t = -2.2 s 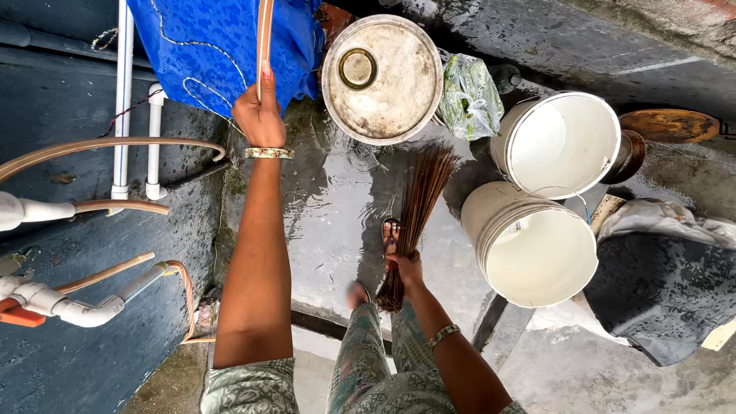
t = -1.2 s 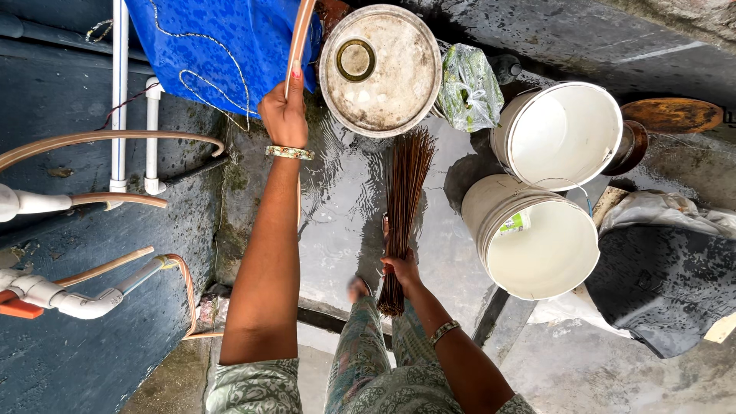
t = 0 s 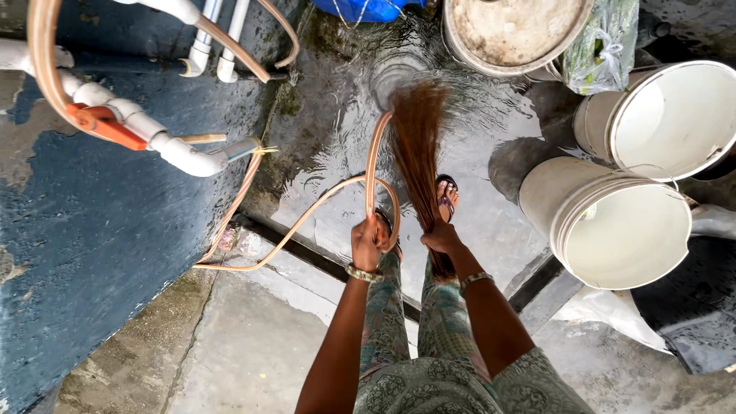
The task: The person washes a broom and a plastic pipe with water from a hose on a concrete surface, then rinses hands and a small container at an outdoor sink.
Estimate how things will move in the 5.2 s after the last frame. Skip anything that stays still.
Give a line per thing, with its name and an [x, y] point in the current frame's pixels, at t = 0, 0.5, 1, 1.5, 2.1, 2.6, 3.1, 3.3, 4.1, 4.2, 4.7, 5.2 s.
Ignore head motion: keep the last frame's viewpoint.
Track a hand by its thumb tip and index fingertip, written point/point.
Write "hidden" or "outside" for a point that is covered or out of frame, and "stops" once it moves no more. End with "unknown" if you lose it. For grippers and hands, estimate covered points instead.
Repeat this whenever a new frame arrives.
orange striped hose: [370, 190] [330, 204] [314, 217] [318, 224] [338, 275] [455, 355] [390, 360] [330, 385] outside outside [241, 375] [194, 332]
brown stick broom: [423, 178] [368, 140] [359, 116] [358, 166] [385, 231] [346, 342] [483, 295] [413, 289] [325, 343] [356, 340] [321, 303] [248, 284]
left hand: [368, 213]/[378, 233] [329, 231]/[345, 252] [311, 242]/[330, 262] [315, 253]/[331, 274] [339, 311]/[356, 336] [454, 379]/outside [388, 377]/[389, 405] [323, 409]/outside outside outside [236, 397]/[247, 406] [189, 355]/[199, 366]
right hand: [424, 240]/[438, 200] [406, 191]/[402, 153] [402, 159]/[389, 120] [407, 199]/[387, 170] [411, 281]/[412, 246] [446, 381]/[443, 357] [460, 344]/[487, 313] [388, 334]/[413, 305] [308, 396]/[338, 364] [324, 375]/[349, 354] [326, 344]/[335, 331] [242, 315]/[243, 317]

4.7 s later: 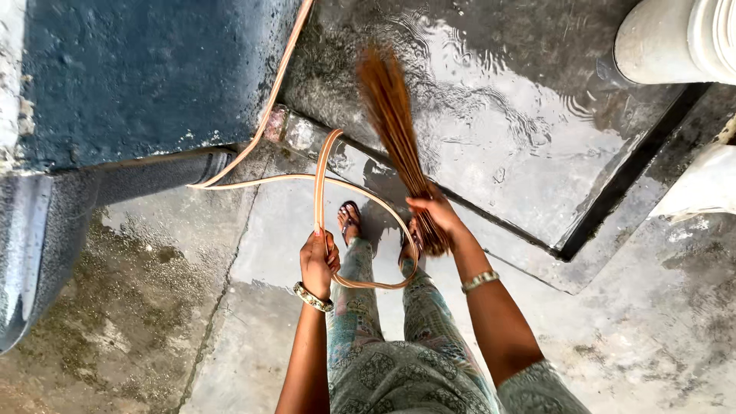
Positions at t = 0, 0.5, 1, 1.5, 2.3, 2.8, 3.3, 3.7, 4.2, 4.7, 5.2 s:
orange striped hose: [320, 201] [256, 160] [267, 148] [281, 137] [284, 137] [294, 128] [326, 128] [406, 123] [382, 122] [357, 120] [328, 126]
brown stick broom: [401, 149] [307, 141] [379, 158] [392, 143] [416, 155] [409, 110] [348, 92] [487, 181] [512, 101] [398, 70] [456, 112]
left hand: [316, 229]/[329, 245] [251, 186]/[262, 205] [255, 173]/[266, 186] [269, 162]/[274, 179] [272, 161]/[276, 181] [282, 153]/[285, 171] [327, 154]/[316, 171] [403, 150]/[393, 169] [385, 156]/[377, 173] [371, 155]/[367, 172] [345, 164]/[343, 185]
right hand: [410, 200]/[417, 191] [301, 179]/[302, 184] [331, 198]/[358, 185] [353, 214]/[379, 180] [357, 193]/[393, 177] [414, 199]/[423, 155] [359, 159]/[376, 138] [433, 236]/[472, 224] [434, 123]/[470, 131] [425, 133]/[431, 99] [412, 176]/[437, 165]

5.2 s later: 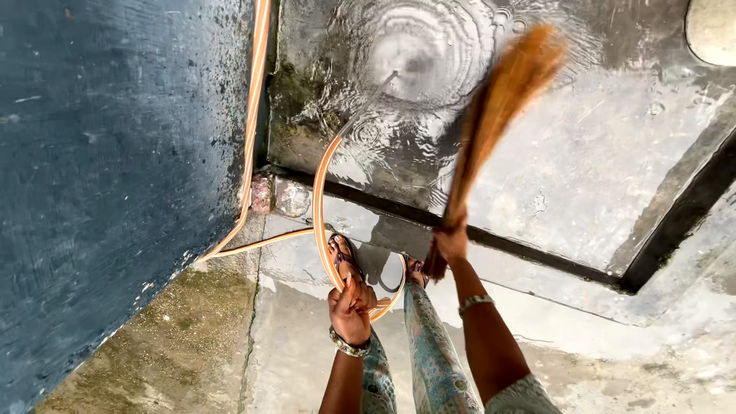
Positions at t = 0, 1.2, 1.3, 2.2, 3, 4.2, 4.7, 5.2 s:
orange striped hose: [320, 230] [273, 313] [270, 311] [261, 276] [153, 230] [219, 250] [227, 252] [238, 255]
brown stick broom: [477, 144] [343, 180] [336, 197] [344, 192] [271, 174] [349, 232] [328, 223] [313, 200]
left hand: [349, 279]/[351, 303] [303, 344]/[314, 367] [303, 342]/[314, 363] [288, 310]/[293, 333] [166, 260]/[181, 283] [224, 289]/[236, 304] [232, 290]/[241, 308] [241, 289]/[249, 310]
right hand: [433, 229]/[461, 209] [402, 240]/[390, 213] [399, 238]/[381, 215] [398, 229]/[381, 204] [266, 251]/[290, 211] [325, 313]/[360, 282] [337, 313]/[353, 261] [331, 277]/[336, 222]

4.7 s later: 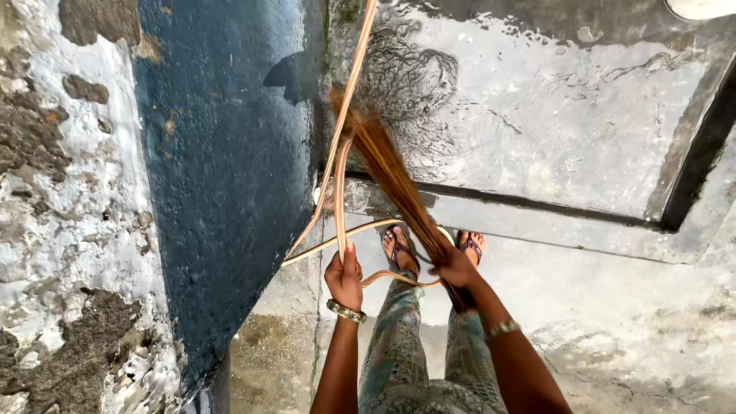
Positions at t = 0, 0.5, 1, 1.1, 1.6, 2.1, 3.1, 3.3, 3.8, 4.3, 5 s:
orange striped hose: [339, 216] [348, 218] [340, 217] [338, 216] [417, 206] [473, 190] [420, 225] [394, 239] [390, 286] [326, 338] [274, 398]
brown stick broom: [403, 195] [388, 179] [375, 206] [372, 203] [571, 212] [561, 174] [513, 147] [425, 193] [467, 234] [439, 284] [362, 376]
left hand: [347, 246]/[355, 262] [354, 245]/[362, 263] [346, 245]/[353, 263] [345, 245]/[352, 264] [426, 232]/[422, 251] [480, 223]/[479, 238] [439, 257]/[446, 271] [418, 269]/[427, 287] [406, 306]/[413, 321] [339, 354]/[344, 369] outside
right hand: [423, 271]/[429, 224] [411, 242]/[406, 196] [371, 273]/[378, 248] [382, 254]/[385, 222] [501, 251]/[509, 245] [538, 269]/[564, 235] [476, 240]/[499, 208] [426, 252]/[434, 214] [447, 290]/[465, 246] [415, 325]/[441, 289] [380, 409]/[391, 366]

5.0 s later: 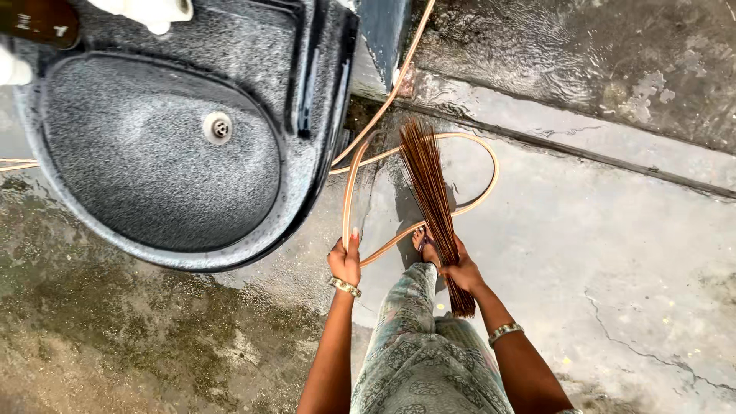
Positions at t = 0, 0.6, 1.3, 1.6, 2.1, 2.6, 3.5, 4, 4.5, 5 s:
orange striped hose: [347, 213] outside outside [60, 252] [56, 259] [73, 230] outside outside [9, 141] outside
brown stick broom: [435, 213] [468, 316] [301, 278] [243, 257] [204, 252] stops
dark soap pump bottle: [40, 21] [40, 21] [40, 21] [40, 21] [40, 21] [40, 21] [40, 21] [40, 21] [40, 21] [26, 5]
left hand: [354, 235]/[356, 249] outside outside/[11, 316] [54, 285]/[65, 292] [44, 290]/[50, 303] [61, 261]/[66, 274] outside outside/[19, 210] [1, 176]/[23, 198] outside/[8, 194]
right hand: [441, 270]/[456, 231] [457, 374]/[476, 329] [279, 310]/[295, 288] [230, 294]/[253, 261] [189, 288]/[188, 284] [212, 80]/[206, 91] outside [160, 61]/[170, 28] [135, 76]/[135, 23] [76, 47]/outside

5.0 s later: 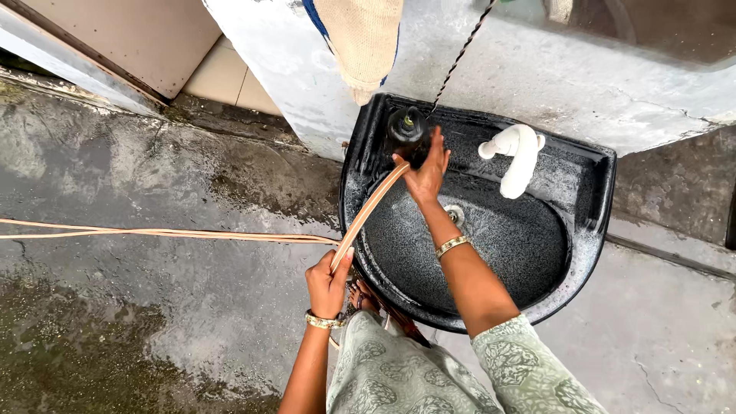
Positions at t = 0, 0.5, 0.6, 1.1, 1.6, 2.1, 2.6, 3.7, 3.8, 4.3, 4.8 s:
orange striped hose: [359, 221] [336, 215] [338, 213] [417, 211] [424, 212] [490, 244] [553, 247] [508, 312] [487, 320] [326, 312] [303, 289]
dark soap pump bottle: [408, 135] [416, 201] [433, 221] [444, 237] stops
left hand: [349, 253]/[344, 266] [330, 245]/[327, 262] [334, 239]/[329, 256] [410, 229]/[397, 244] [418, 235]/[404, 248] [476, 269]/[464, 273] [541, 275]/[527, 281] [483, 334]/[472, 336] [458, 341]/[449, 340] [309, 356]/[299, 373] [296, 331]/[290, 349]
right hand: [392, 157]/[432, 128] [399, 223]/[424, 187] [414, 243]/[439, 211] [496, 186]/[526, 174] [504, 182]/[535, 164] [534, 207]/[561, 187] [569, 188]/[608, 169] [520, 306]/[531, 283] [487, 327]/[500, 303] [337, 231]/[369, 207] [337, 210]/[333, 172]

